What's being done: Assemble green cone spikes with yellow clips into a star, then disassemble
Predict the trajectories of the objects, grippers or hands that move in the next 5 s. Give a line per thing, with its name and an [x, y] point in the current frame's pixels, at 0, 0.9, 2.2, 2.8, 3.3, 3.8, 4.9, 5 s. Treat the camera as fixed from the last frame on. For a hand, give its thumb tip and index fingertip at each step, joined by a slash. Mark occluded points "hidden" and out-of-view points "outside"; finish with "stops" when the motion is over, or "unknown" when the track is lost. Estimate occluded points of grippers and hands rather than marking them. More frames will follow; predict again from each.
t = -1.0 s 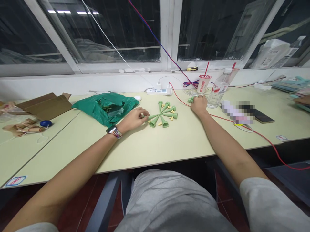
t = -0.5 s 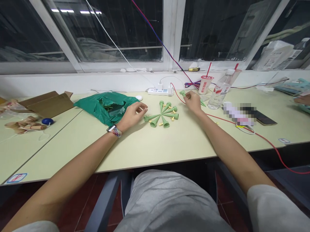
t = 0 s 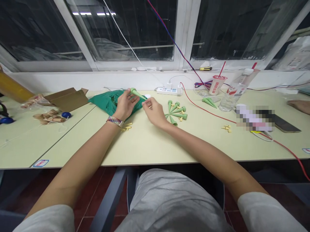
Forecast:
green cone spike: [138, 94] [134, 98] [157, 108] [157, 110] [159, 110] [158, 108] [162, 115] [162, 114]
small yellow clip: hidden [138, 131] [160, 105] [161, 106] [162, 108] [163, 106] [164, 110] [164, 109]
left hand: [131, 86]/[133, 91] [130, 91]/[132, 90] [155, 104]/[158, 100] [158, 105]/[160, 100] [159, 107]/[160, 100] [158, 105]/[159, 98] [164, 112]/[164, 103] [164, 111]/[164, 103]
right hand: [142, 103]/[143, 104] [141, 129]/[139, 130] [162, 108]/[162, 107] [164, 108]/[163, 107] [162, 109]/[164, 106] [161, 106]/[165, 105] [162, 113]/[166, 110] [162, 111]/[166, 109]

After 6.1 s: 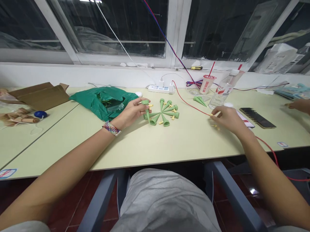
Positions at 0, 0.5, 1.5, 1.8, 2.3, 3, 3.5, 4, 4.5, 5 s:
small yellow clip: [212, 115] [155, 108] [157, 110] [156, 109] [157, 108] [157, 109] [157, 111] [156, 109] stops
left hand: [151, 108]/[149, 102] [152, 108]/[150, 103] [157, 112]/[154, 106] [157, 111]/[153, 105] [157, 112]/[153, 104] [157, 113]/[152, 107] [157, 114]/[153, 108] [157, 113]/[152, 107] [158, 112]/[155, 108] [156, 111]/[157, 109]
right hand: [211, 116]/[211, 116] [158, 109]/[159, 109] [158, 112]/[159, 113] [155, 110]/[157, 113] [155, 105]/[160, 113] [155, 111]/[156, 111] [157, 106]/[161, 115] [159, 105]/[160, 113] [157, 108]/[162, 115] [157, 110]/[162, 114]

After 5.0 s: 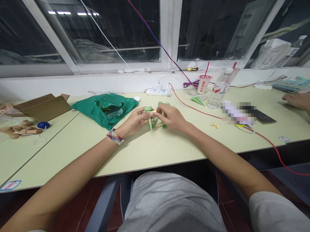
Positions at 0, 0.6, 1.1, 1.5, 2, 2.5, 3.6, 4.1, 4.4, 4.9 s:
green cone spike: [149, 117] [150, 118] [151, 112] [153, 114] [145, 109] [146, 112] [148, 115] stops
small yellow clip: [153, 113] [153, 113] [153, 111] [154, 112] [144, 104] [144, 108] hidden hidden hidden hidden
small yellow clip: [155, 111] [155, 114] [155, 110] [156, 113] [145, 103] [145, 108] hidden hidden hidden hidden
left hand: [154, 114]/[155, 112] [155, 116]/[154, 115] [155, 115]/[154, 109] [151, 109]/[152, 104] [143, 106]/[139, 106] [143, 109]/[140, 111] [145, 111]/[143, 117] stops
right hand: [155, 113]/[160, 117] [154, 114]/[157, 118] [155, 112]/[159, 118] [153, 108]/[161, 116] [164, 100]/[165, 105] [161, 106]/[162, 111] [162, 106]/[162, 110] [169, 104]/[168, 106] [193, 101]/[193, 98] [196, 103]/[196, 100]

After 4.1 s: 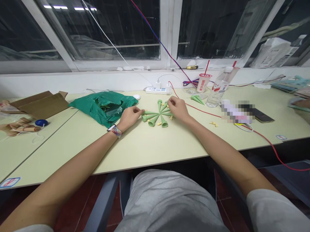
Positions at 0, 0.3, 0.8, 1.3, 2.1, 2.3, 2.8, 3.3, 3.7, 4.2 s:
green cone spike: [196, 99] [195, 98] [194, 97] [194, 98] [152, 99] [138, 99] [110, 93] [121, 94] [135, 103] [143, 108]
small yellow clip: hidden hidden hidden hidden hidden hidden [117, 127] [123, 125] [148, 98] [147, 104]
left hand: [144, 110]/[141, 114] [143, 110]/[141, 114] [142, 110]/[141, 115] [142, 110]/[141, 115] [143, 102]/[143, 96] [134, 95]/[137, 96] [103, 86]/[108, 87] [122, 94]/[119, 89] [138, 103]/[136, 96] [144, 107]/[142, 100]
right hand: [168, 102]/[168, 105] [192, 99]/[193, 96] [196, 101]/[196, 99] [195, 102]/[196, 99] [157, 104]/[157, 102] [141, 105]/[144, 102] [123, 124]/[120, 127] [123, 125]/[122, 127] [152, 101]/[149, 101] [152, 105]/[149, 106]

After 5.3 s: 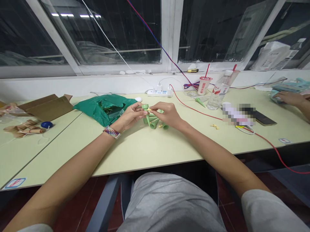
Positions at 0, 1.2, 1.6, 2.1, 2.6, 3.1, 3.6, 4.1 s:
green cone spike: [146, 113] [148, 113] [148, 112] [148, 114] [147, 113] [150, 116] stops
small yellow clip: [149, 110] [151, 109] [151, 109] [152, 111] [150, 110] [153, 112] stops
small yellow clip: hidden hidden [213, 126] [193, 112] [158, 110] [156, 114] stops
left hand: [149, 113]/[144, 109] [153, 113]/[146, 107] [152, 112]/[146, 107] [153, 113]/[147, 108] [152, 112]/[146, 109] [155, 115]/[150, 110] stops
right hand: [151, 111]/[150, 112] [151, 111]/[153, 109] [213, 126]/[217, 127] [196, 114]/[195, 114] [158, 112]/[158, 112] [157, 114]/[158, 115] [156, 114]/[158, 117] [157, 113]/[161, 120]

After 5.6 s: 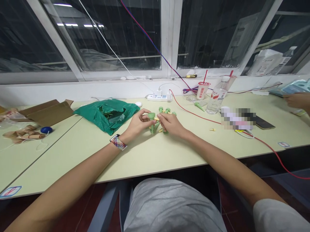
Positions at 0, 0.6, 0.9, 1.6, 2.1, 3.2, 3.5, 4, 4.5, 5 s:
green cone spike: [152, 121] [152, 121] [152, 120] [151, 119] [146, 111] [146, 112] [147, 116] [150, 117] stops
small yellow clip: [156, 119] [155, 118] [155, 118] [155, 117] [147, 105] [145, 108] [148, 112] [149, 114] stops
small yellow clip: [157, 119] [157, 119] [156, 119] [156, 117] [149, 104] [146, 107] [150, 112] [151, 113] stops
left hand: [158, 121]/[152, 115] [159, 121]/[152, 116] [160, 122]/[151, 115] [157, 119]/[152, 114] [144, 107]/[142, 106] [145, 108]/[142, 110] [147, 111]/[145, 114] [147, 113]/[146, 116] stops
right hand: [157, 116]/[163, 124] [157, 116]/[162, 123] [156, 115]/[161, 124] [155, 116]/[159, 122] [161, 108]/[163, 114] [164, 108]/[164, 113] [165, 108]/[165, 113] [164, 108]/[165, 113] [165, 108]/[165, 113] [170, 106]/[170, 109]

